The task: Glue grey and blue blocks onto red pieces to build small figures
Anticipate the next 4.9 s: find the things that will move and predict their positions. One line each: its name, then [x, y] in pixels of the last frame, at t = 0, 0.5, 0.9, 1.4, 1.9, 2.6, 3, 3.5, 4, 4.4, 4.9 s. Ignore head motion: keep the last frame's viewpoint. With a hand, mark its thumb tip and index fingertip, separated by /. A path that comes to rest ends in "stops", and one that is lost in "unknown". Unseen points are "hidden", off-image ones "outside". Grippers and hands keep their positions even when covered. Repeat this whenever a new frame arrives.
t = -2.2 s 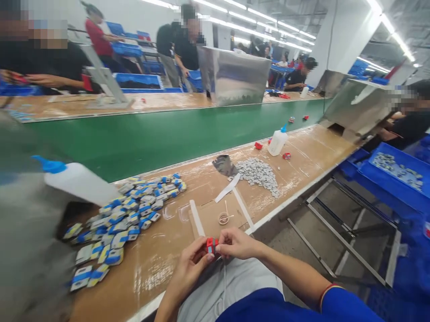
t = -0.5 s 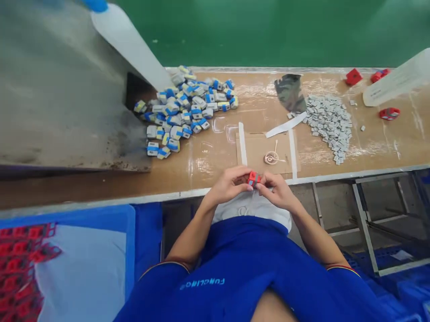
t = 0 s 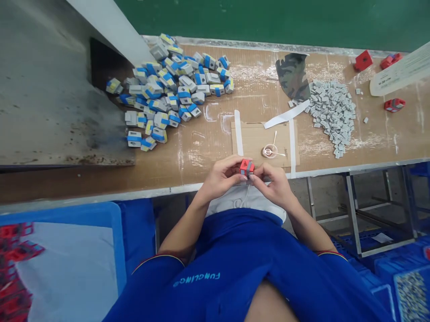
red plastic figure body: [247, 167] [248, 169] [247, 169] [247, 170] [252, 171] stops
right hand: [249, 176]/[256, 182] [251, 178]/[259, 183] [251, 178]/[255, 183] [248, 182]/[250, 164] [255, 182]/[257, 165] [281, 162]/[284, 157] [274, 153]/[272, 155] [273, 151]/[269, 149] [273, 149]/[269, 150] [274, 147]/[273, 149] [273, 143]/[276, 150]

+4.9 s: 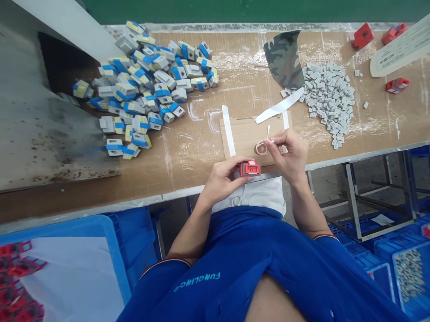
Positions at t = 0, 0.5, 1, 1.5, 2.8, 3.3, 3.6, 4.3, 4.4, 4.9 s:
red plastic figure body: [249, 169] [249, 169] [249, 168] [249, 169] [249, 170] [250, 170] [250, 170] [249, 171] [249, 170] [231, 183]
cotton swab: [269, 144] [270, 142] [278, 147] [263, 163] [263, 167] [265, 169] [266, 172] [262, 172] [266, 169] [272, 145]
left hand: [254, 180]/[252, 162] [253, 180]/[251, 162] [253, 179]/[250, 162] [253, 179]/[251, 162] [254, 181]/[251, 165] [254, 181]/[251, 164] [255, 181]/[252, 164] [254, 180]/[253, 165] [254, 180]/[252, 164] [237, 195]/[233, 176]
right hand: [265, 140]/[270, 147] [267, 138]/[273, 146] [287, 140]/[291, 145] [264, 161]/[269, 161] [261, 169]/[264, 175] [264, 171]/[267, 179] [263, 174]/[266, 182] [260, 176]/[263, 180] [266, 172]/[271, 174] [273, 156]/[287, 132]

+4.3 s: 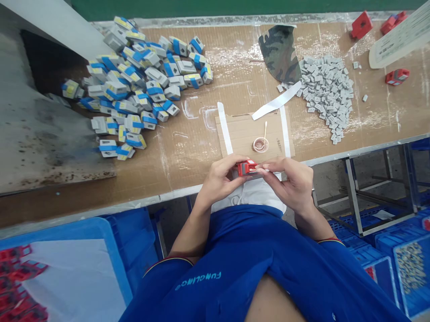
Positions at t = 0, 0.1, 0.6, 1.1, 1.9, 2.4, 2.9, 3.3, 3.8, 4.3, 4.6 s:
red plastic figure body: [247, 169] [247, 168] [229, 182] [168, 204] [162, 193] [184, 179] [200, 177] [209, 172] [212, 170] [212, 171] [211, 176]
cotton swab: [260, 170] [264, 166] [270, 143] stops
grey, blue and yellow block: [136, 141] [136, 141] [136, 141] [139, 139] [164, 177] [213, 167] [226, 176] [224, 166] [222, 168] [220, 166] [215, 166]
left hand: [252, 178]/[251, 162] [252, 178]/[250, 162] [236, 193]/[231, 174] [174, 213]/[170, 194] [160, 209]/[165, 172] [181, 194]/[189, 163] [208, 189]/[203, 163] [218, 185]/[213, 161] [221, 182]/[220, 160] [221, 181]/[220, 163] [208, 176]/[216, 163]
right hand: [257, 173]/[261, 177] [264, 170]/[268, 172] [270, 152]/[284, 127] [144, 149]/[130, 144] [152, 190]/[166, 156] [210, 185]/[203, 150] [229, 179]/[219, 169] [226, 171]/[216, 158] [222, 173]/[225, 172] [221, 168]/[224, 172] [215, 184]/[208, 153]

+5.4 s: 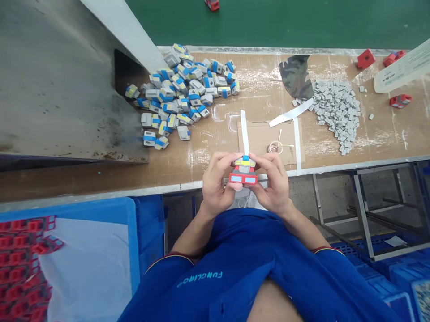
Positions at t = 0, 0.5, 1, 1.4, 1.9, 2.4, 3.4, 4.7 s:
red plastic figure body: [243, 177] [229, 175] [234, 170] [249, 173] [256, 170] [247, 165] [258, 168] [222, 174]
grey, blue and yellow block: [245, 163] [231, 161] [236, 154] [251, 156] [257, 155] [248, 151] [259, 154] [219, 158]
left hand: [242, 187]/[243, 154] [221, 187]/[226, 155] [220, 182]/[230, 148] [230, 182]/[246, 148] [241, 178]/[249, 147] [234, 174]/[241, 145] [253, 180]/[253, 149] [215, 185]/[210, 156]
right hand: [245, 180]/[247, 152] [233, 183]/[233, 153] [230, 183]/[242, 143] [248, 185]/[263, 142] [253, 180]/[265, 144] [245, 178]/[253, 142] [264, 177]/[262, 149] [229, 183]/[218, 154]

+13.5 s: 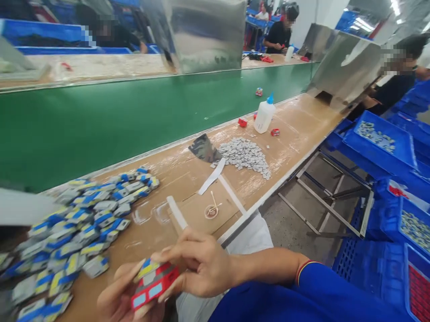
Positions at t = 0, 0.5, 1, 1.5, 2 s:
red plastic figure body: [154, 290] [162, 287] [163, 289] [165, 288] [168, 281]
grey, blue and yellow block: [147, 269] [156, 270] [158, 271] [161, 270] [163, 263]
right hand: [140, 318]/[144, 261] [167, 292]/[157, 263] [171, 292]/[158, 263] [173, 291]/[160, 263] [179, 284]/[168, 253]

